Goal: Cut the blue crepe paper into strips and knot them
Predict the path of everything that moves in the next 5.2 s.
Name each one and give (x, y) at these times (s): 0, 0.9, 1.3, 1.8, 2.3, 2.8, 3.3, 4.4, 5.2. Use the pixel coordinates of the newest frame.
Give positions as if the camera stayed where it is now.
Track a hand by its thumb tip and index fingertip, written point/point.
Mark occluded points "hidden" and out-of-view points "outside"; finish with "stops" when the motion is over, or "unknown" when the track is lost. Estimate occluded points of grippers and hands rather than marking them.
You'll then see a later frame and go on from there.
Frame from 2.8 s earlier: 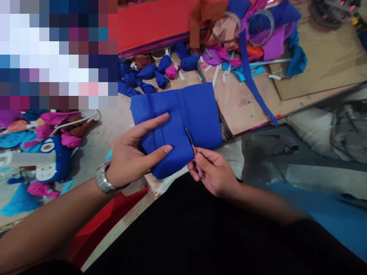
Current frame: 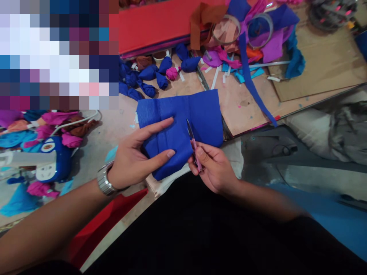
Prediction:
pink-handled snips: (194, 144) (195, 143) (195, 138) (194, 138) (194, 138) (195, 136) (195, 132) (196, 127) (196, 127)
blue crepe paper piece: (174, 132) (174, 134) (174, 135) (174, 135) (174, 136) (175, 137) (174, 137) stops
left hand: (174, 152)/(170, 121) (174, 153)/(171, 123) (176, 156)/(173, 122) (176, 157)/(172, 120) (176, 156)/(173, 120) (177, 158)/(175, 122) stops
right hand: (195, 147)/(185, 146) (195, 145)/(186, 145) (196, 141)/(187, 143) (195, 141)/(188, 143) (195, 141)/(188, 143) (197, 138)/(188, 139) (198, 134)/(192, 144) (198, 129)/(192, 139) (199, 130)/(191, 132)

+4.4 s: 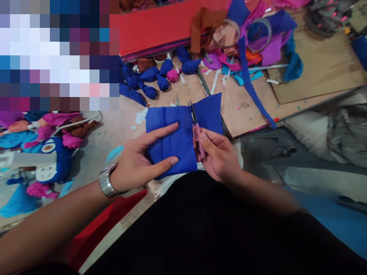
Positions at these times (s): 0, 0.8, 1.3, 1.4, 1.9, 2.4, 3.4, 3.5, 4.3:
pink-handled snips: (197, 129) (197, 129) (211, 125) (212, 125) (217, 125) (221, 133) (241, 88) (237, 91) (238, 91)
blue crepe paper piece: (173, 141) (172, 141) (124, 72) (109, 23) outside (198, 56) (209, 41) stops
blue crepe paper strip: hidden (200, 122) (200, 122) (200, 122) (200, 122) (200, 122) (201, 128) (199, 125) (117, 129)
left hand: (178, 161)/(175, 126) (177, 161)/(176, 126) (132, 108)/(84, 19) (111, 53)/outside outside (191, 116)/(193, 106) (183, 110)/(181, 112) (177, 104)/(175, 106) (10, 131)/outside
right hand: (198, 131)/(193, 140) (199, 131)/(191, 134) (211, 126)/(196, 126) (211, 125)/(197, 125) (211, 127)/(201, 127) (211, 130)/(202, 131) (237, 95)/(231, 85) (236, 95)/(232, 88) (154, 148)/(151, 144)

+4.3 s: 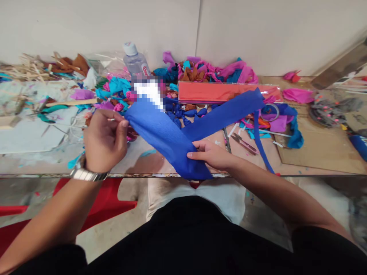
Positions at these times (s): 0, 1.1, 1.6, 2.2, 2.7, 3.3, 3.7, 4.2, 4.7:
blue crepe paper strip: (167, 139) (170, 131) (165, 137) (168, 144) (167, 144) (160, 145) (159, 146) (156, 148) (155, 147)
left hand: (130, 124)/(121, 119) (134, 138)/(132, 127) (199, 143)/(201, 134) (193, 154)/(203, 142) (201, 160)/(203, 141) (191, 146)/(195, 143) (196, 152)/(197, 141) (195, 153)/(202, 141) (195, 153)/(202, 142)
right hand: (186, 157)/(182, 155) (201, 128)/(200, 128) (201, 134)/(200, 134) (208, 121)/(206, 119) (205, 132)/(203, 132) (205, 135)/(204, 133) (205, 136)/(204, 131) (204, 136)/(204, 136) (206, 135)/(207, 136)

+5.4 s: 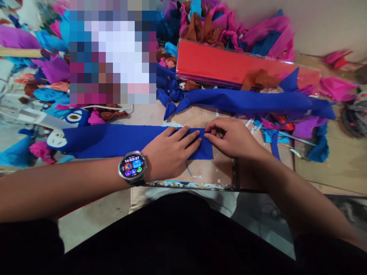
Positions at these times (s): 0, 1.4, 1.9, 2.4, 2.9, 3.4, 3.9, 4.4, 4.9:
right hand: (207, 135)/(206, 133) (208, 134)/(203, 122) (210, 137)/(199, 128) (210, 138)/(199, 130) (211, 137)/(198, 130) (210, 138)/(199, 132) (212, 136)/(200, 134) (214, 138)/(204, 136) (215, 138)/(203, 134)

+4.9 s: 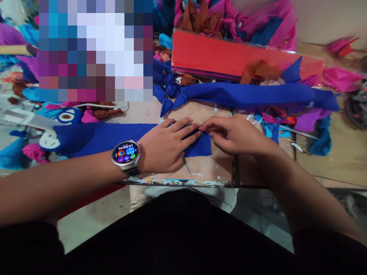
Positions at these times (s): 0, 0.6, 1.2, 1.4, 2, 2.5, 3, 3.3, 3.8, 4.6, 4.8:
right hand: (213, 134)/(202, 131) (219, 133)/(205, 132) (218, 133)/(206, 134) (215, 130)/(206, 130) (206, 134)/(197, 129) (205, 133)/(198, 127) (206, 133)/(199, 125) (206, 134)/(197, 124) stops

